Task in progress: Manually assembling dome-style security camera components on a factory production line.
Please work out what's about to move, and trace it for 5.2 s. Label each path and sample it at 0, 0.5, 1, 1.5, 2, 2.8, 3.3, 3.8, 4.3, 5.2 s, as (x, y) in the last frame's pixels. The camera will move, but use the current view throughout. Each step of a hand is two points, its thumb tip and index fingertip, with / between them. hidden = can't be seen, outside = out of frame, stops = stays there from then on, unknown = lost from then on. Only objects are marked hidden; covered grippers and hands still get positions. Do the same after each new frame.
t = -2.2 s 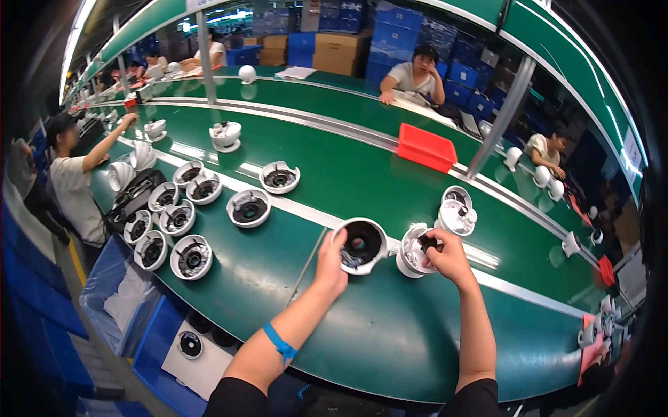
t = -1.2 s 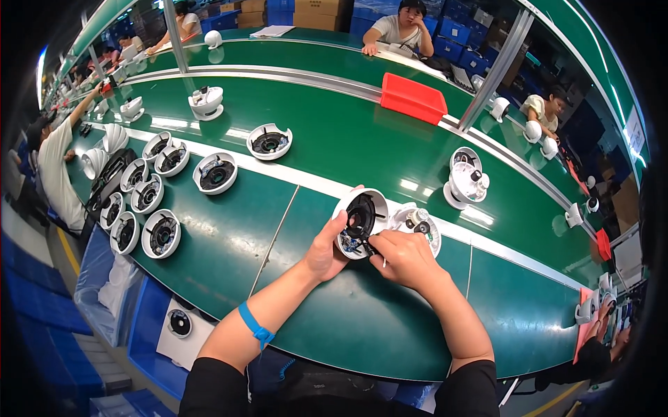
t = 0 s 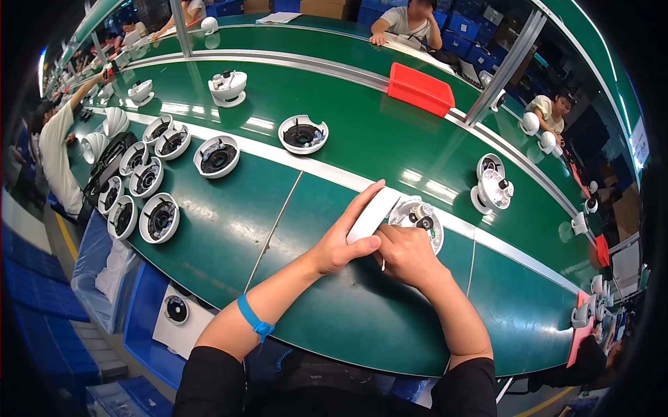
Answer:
white dome cover with black insert: (373, 217) (373, 209) (414, 221) (449, 233) (466, 237) (508, 275) (524, 272) (480, 261) (451, 144) (424, 98)
white camera base with lens module: (416, 225) (416, 225) (416, 225) (416, 225) (416, 225) (416, 225) (416, 225) (422, 235) (385, 177) (448, 155)
white dome cover with black insert: (303, 134) (303, 134) (303, 134) (303, 134) (303, 134) (303, 134) (303, 134) (303, 134) (303, 134) (344, 214)
small black hand tool: hidden (374, 238) (382, 243) (387, 248) (406, 249) (439, 250) (427, 269) (451, 254) (399, 167) (340, 227)
left hand: (379, 243)/(380, 183) (353, 199)/(364, 176) (376, 219)/(378, 180) (396, 228)/(391, 184) (402, 233)/(395, 185) (391, 209)/(423, 202) (441, 241)/(434, 206) (399, 210)/(411, 203) (364, 215)/(352, 196) (319, 246)/(305, 189)
right hand: (380, 248)/(379, 237) (383, 239)/(378, 220) (385, 246)/(382, 233) (391, 254)/(395, 242) (396, 259)/(400, 248) (444, 253)/(441, 237) (435, 273)/(438, 269) (454, 262)/(462, 247) (402, 176)/(397, 149) (346, 230)/(348, 199)

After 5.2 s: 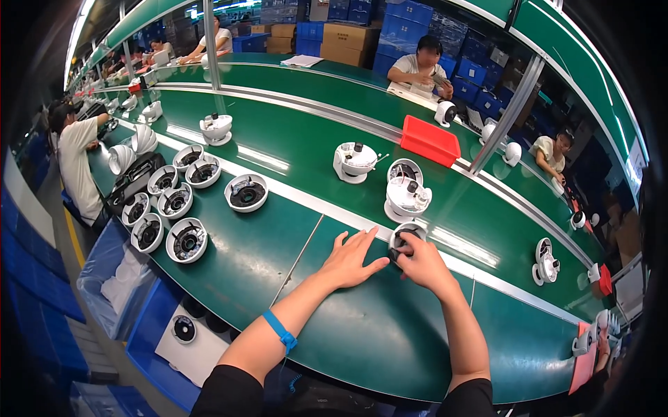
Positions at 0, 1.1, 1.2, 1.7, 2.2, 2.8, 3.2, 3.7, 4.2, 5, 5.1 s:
white dome cover with black insert: (407, 241) (316, 211) (322, 216) (366, 240) (391, 240) (389, 236) (398, 239) (388, 235) (408, 240) (403, 241) (401, 241)
white camera base with lens module: (355, 162) (373, 214) (380, 222) (430, 259) stops
small black hand tool: (396, 252) (377, 208) (376, 231) (398, 265) (408, 260) (404, 256) (401, 254) (398, 251) (402, 263) (419, 251) (417, 252)
left hand: (384, 263)/(372, 228) (297, 202)/(309, 205) (303, 205)/(318, 209) (341, 212)/(375, 220) (372, 222)/(396, 225) (391, 242)/(395, 213) (401, 255)/(405, 222) (380, 222)/(393, 217) (410, 243)/(408, 219) (381, 219)/(409, 228) (379, 220)/(408, 229)
right hand: (400, 254)/(400, 235) (379, 214)/(367, 207) (378, 232)/(366, 224) (405, 269)/(396, 254) (414, 267)/(411, 256) (394, 263)/(394, 254) (401, 260)/(402, 257) (400, 257)/(397, 244) (404, 268)/(406, 259) (423, 254)/(421, 241) (424, 254)/(421, 243)

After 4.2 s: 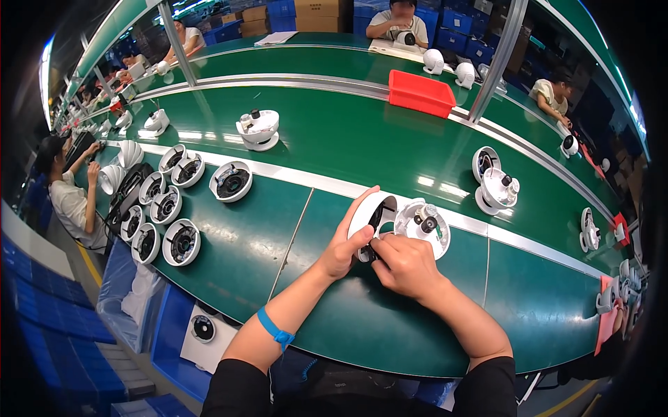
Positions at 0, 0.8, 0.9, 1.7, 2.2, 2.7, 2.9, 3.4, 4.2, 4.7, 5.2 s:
white dome cover with black insert: (372, 222) (369, 220) (367, 221) (396, 232) (396, 233) (390, 231) (382, 221) (344, 228) (441, 136) (470, 159) (470, 159)
white camera base with lens module: (423, 229) (423, 229) (423, 229) (423, 229) (423, 229) (423, 229) (423, 229) (395, 242) (445, 174) (488, 190) (488, 190)
white dome cover with black insert: (231, 180) (231, 180) (231, 180) (231, 180) (231, 180) (231, 180) (231, 180) (231, 180) (142, 199) (196, 182) (305, 250)
white camera base with lens module: (259, 128) (259, 128) (259, 128) (259, 128) (259, 128) (259, 128) (259, 128) (259, 128) (259, 128) (259, 128) (317, 280)
small black hand tool: (372, 253) (396, 232) (395, 234) hidden hidden hidden hidden (386, 250) (455, 153) (347, 149) (381, 245)
left hand: (371, 229)/(375, 188) (332, 196)/(381, 200) (330, 197)/(379, 201) (399, 221)/(404, 204) (400, 221)/(403, 204) (396, 234)/(392, 204) (384, 235)/(372, 196) (311, 215)/(324, 215) (151, 198)/(156, 194) (202, 199)/(197, 200) (274, 255)/(266, 206)
right hand: (376, 260)/(376, 247) (404, 236)/(398, 218) (406, 235)/(399, 220) (407, 256)/(405, 247) (409, 254)/(408, 248) (398, 257)/(400, 253) (385, 256)/(386, 252) (386, 250)/(378, 238) (441, 155)/(443, 140) (348, 150)/(342, 138) (387, 255)/(376, 228)

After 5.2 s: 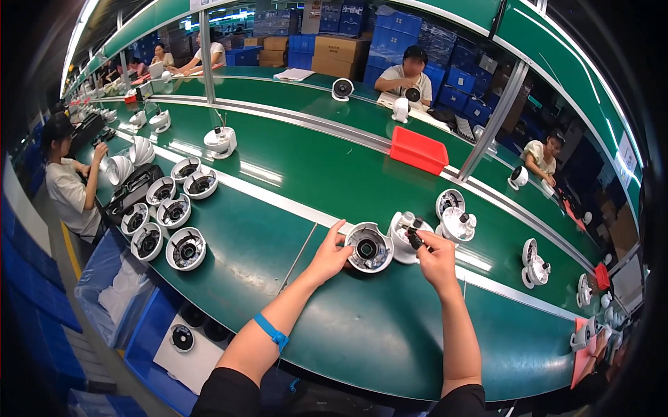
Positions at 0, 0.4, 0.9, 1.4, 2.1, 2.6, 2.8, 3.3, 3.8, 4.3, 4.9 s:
white dome cover with black insert: (367, 247) (378, 262) (376, 238) (366, 234) (366, 233) (361, 230) (361, 229) (363, 233) (353, 227) (359, 230) (359, 232)
white camera base with lens module: (409, 236) (409, 267) stops
small black hand tool: (414, 240) (403, 278) (400, 254) (392, 250) (381, 244) (364, 248) (360, 250) (361, 247) (361, 245) (358, 250) (362, 261)
left hand: (350, 248)/(344, 221) (373, 248)/(373, 249) (370, 236)/(375, 234) (349, 220)/(370, 222) (346, 213)/(369, 213) (355, 222)/(363, 211) (357, 228)/(363, 210) (362, 240)/(371, 217) (345, 218)/(354, 208) (356, 229)/(362, 213) (347, 218)/(358, 215)
right hand: (417, 244)/(412, 232) (410, 274)/(404, 250) (407, 256)/(399, 248) (395, 253)/(392, 246) (383, 248)/(382, 238) (369, 254)/(368, 245) (366, 252)/(366, 245) (368, 250)/(368, 246) (364, 249)/(361, 240) (360, 255)/(360, 246) (371, 258)/(369, 248)

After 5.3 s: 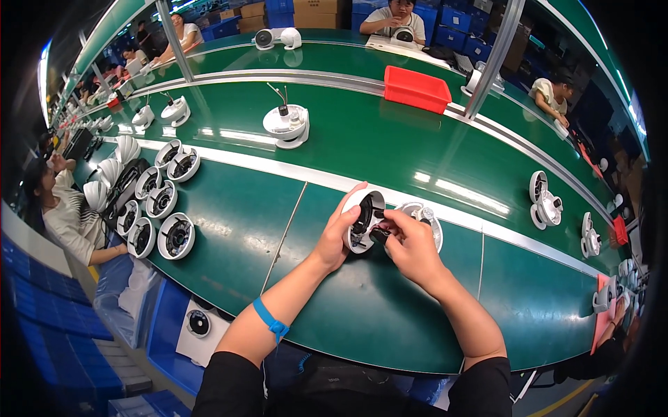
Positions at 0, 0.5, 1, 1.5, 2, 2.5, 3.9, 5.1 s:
white dome cover with black insert: (363, 220) (394, 230) (408, 232) (403, 228) (356, 216) (475, 165) (534, 193) (534, 193)
white camera base with lens module: (421, 228) (421, 228) (421, 228) (421, 228) (382, 271) (466, 210) (534, 223) (534, 223)
white dome cover with black insert: (176, 236) (176, 236) (176, 236) (176, 236) (176, 236) (176, 236) (148, 364) (348, 256)
white camera base with lens module: (287, 125) (287, 125) (287, 125) (287, 125) (287, 125) (287, 125) (432, 301) (434, 234)
small black hand tool: (379, 236) (413, 253) (410, 262) (407, 275) (402, 294) (493, 210) outside (385, 279)
left hand: (352, 204)/(363, 184) (409, 229)/(411, 197) (430, 238)/(430, 202) (421, 237)/(419, 201) (309, 227)/(288, 200) (197, 361)/(223, 335) (124, 339)/(135, 329) (305, 234)/(356, 226)
right hand: (388, 233)/(380, 218) (422, 254)/(415, 243) (429, 261)/(431, 255) (426, 264)/(429, 258) (400, 302)/(385, 270) (492, 223)/(493, 195) outside (395, 286)/(386, 269)

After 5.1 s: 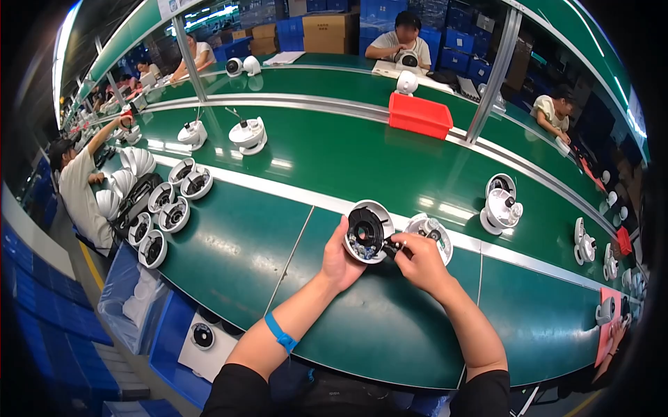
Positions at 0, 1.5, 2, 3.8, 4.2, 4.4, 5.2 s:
white dome cover with black insert: (367, 231) (388, 233) (388, 229) (406, 232) (407, 233) (410, 233) (399, 227)
small black hand tool: (391, 248) hidden (395, 249) (406, 255) (407, 255) (410, 251) (421, 234)
left hand: (341, 216)/(372, 213) (394, 253)/(394, 211) (379, 226)/(394, 213) (410, 241)/(405, 209) (407, 238)/(405, 210) (414, 241)/(409, 211) (393, 218)/(404, 211)
right hand: (398, 253)/(392, 241) (396, 255)/(397, 250) (402, 251)/(397, 239) (411, 258)/(410, 250) (412, 260)/(414, 253) (415, 260)/(416, 253) (427, 235)/(423, 221)

